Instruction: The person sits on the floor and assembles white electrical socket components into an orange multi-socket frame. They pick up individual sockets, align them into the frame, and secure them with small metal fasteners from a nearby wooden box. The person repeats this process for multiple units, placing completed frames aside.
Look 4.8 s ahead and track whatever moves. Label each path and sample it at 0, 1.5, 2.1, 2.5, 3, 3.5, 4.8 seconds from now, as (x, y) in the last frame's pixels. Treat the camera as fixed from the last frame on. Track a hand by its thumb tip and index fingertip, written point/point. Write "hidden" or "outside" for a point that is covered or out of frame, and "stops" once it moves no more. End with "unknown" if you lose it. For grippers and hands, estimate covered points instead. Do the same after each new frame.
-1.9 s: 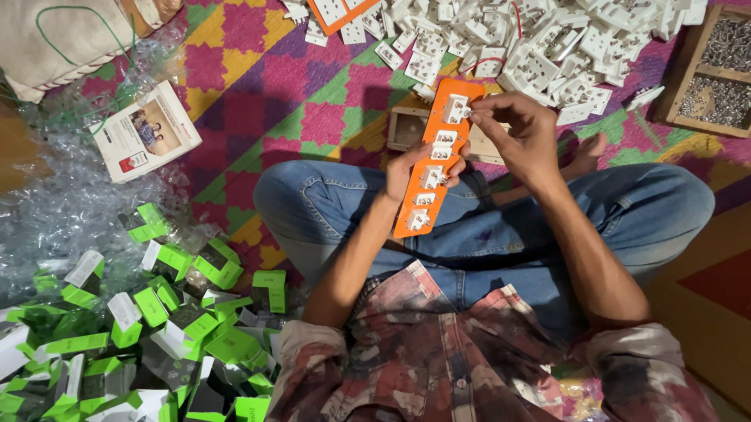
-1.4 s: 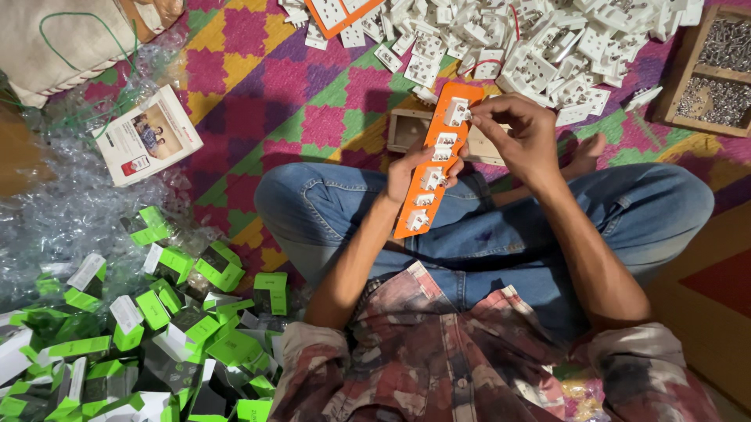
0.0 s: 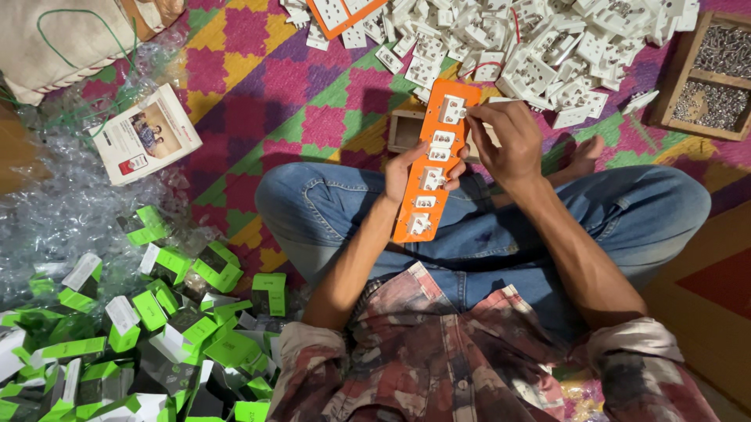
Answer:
left hand: (423, 143)/(459, 132) (429, 137)/(462, 129) (434, 139)/(468, 130) (430, 136)/(464, 125) (431, 135)/(467, 127) (428, 129)/(472, 126) (437, 137)/(473, 127)
right hand: (472, 120)/(475, 110) (472, 115)/(479, 106) (477, 114)/(484, 107) (476, 112)/(480, 105) (478, 111)/(479, 100) (479, 111)/(485, 101) (483, 110)/(489, 99)

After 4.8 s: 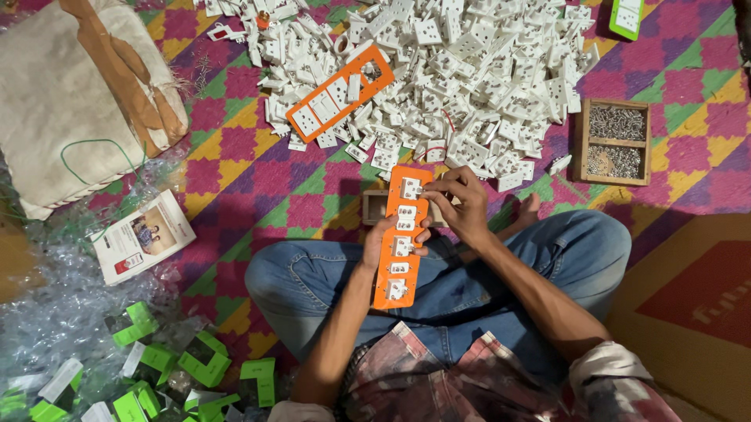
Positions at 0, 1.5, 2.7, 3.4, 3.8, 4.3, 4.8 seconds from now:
left hand: (393, 217)/(421, 207) (384, 202)/(415, 205) (385, 201)/(422, 200) (379, 199)/(421, 204) (368, 197)/(407, 200) stops
right hand: (426, 193)/(429, 185) (419, 199)/(415, 188) (425, 194)/(422, 189) (418, 197)/(414, 186) (414, 204)/(406, 187) (411, 204)/(414, 182) (410, 207)/(406, 189)

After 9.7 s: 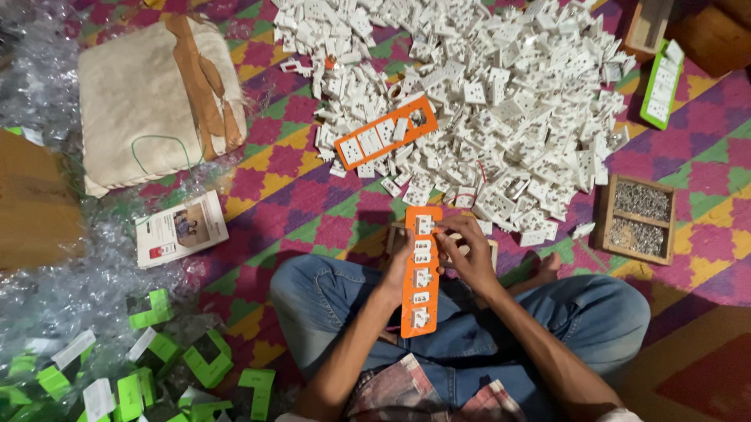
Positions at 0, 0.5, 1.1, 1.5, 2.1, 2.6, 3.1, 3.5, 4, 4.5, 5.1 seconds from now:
left hand: (407, 231)/(438, 236) (412, 234)/(439, 240) (423, 239)/(440, 245) (415, 237)/(438, 248) (416, 238)/(438, 247) (417, 238)/(438, 247) (414, 237)/(439, 249) (417, 239)/(439, 250) stops
right hand: (441, 237)/(439, 224) (442, 235)/(445, 227) (444, 238)/(452, 229) (446, 241)/(447, 227) (445, 241)/(448, 227) (447, 242)/(447, 230) (445, 243)/(448, 229) (445, 239)/(449, 229) (447, 239)/(449, 228) (444, 241)/(450, 230) (446, 242)/(454, 233)

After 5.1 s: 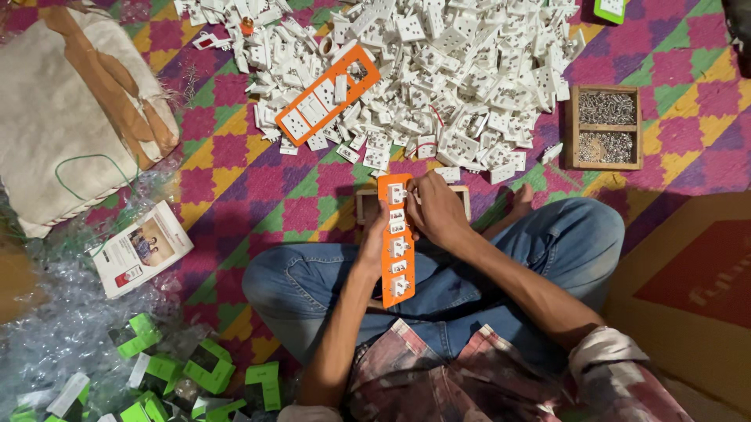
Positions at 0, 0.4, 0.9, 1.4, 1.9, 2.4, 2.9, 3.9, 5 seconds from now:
left hand: (380, 203)/(406, 204) (374, 202)/(404, 207) (375, 204)/(404, 205) (370, 203)/(399, 196) (366, 203)/(394, 197) (370, 206)/(399, 211) (392, 218)/(393, 210) stops
right hand: (408, 198)/(413, 187) (407, 198)/(409, 187) (406, 198)/(412, 187) (449, 171)/(452, 152) (577, 118)/(588, 114) (589, 120)/(599, 121) (592, 105)/(587, 94) (422, 197)/(424, 194) (411, 207)/(409, 198)

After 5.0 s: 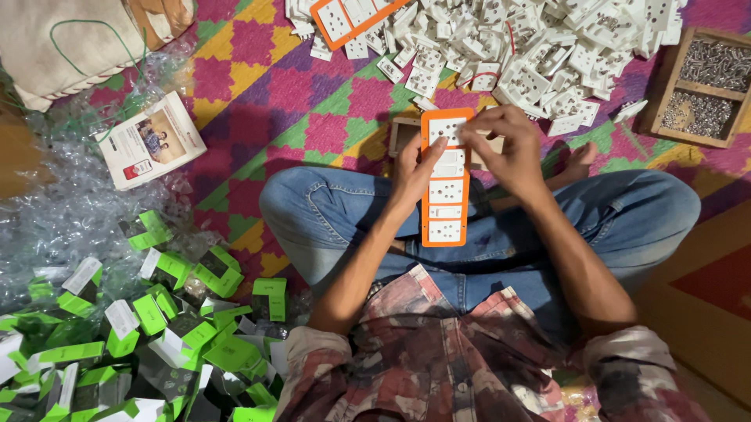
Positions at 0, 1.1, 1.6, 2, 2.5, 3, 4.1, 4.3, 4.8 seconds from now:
orange multi-socket frame with white sockets: (446, 177) (446, 177) (444, 179) (446, 177) (446, 177) (445, 178) (431, 181) stops
left hand: (444, 142)/(446, 135) (472, 176)/(448, 117) (466, 171)/(446, 114) (477, 169)/(449, 112) (465, 173)/(453, 121) (464, 166)/(454, 126) (443, 144)/(436, 129) (435, 137)/(434, 127) (434, 137)/(440, 126)
right hand: (468, 136)/(468, 125) (473, 129)/(462, 128) (467, 132)/(467, 124) (469, 132)/(471, 115) (467, 136)/(468, 118) (469, 137)/(471, 120) (747, 57)/(748, 49) (707, 98)/(728, 94) (676, 114)/(703, 105)

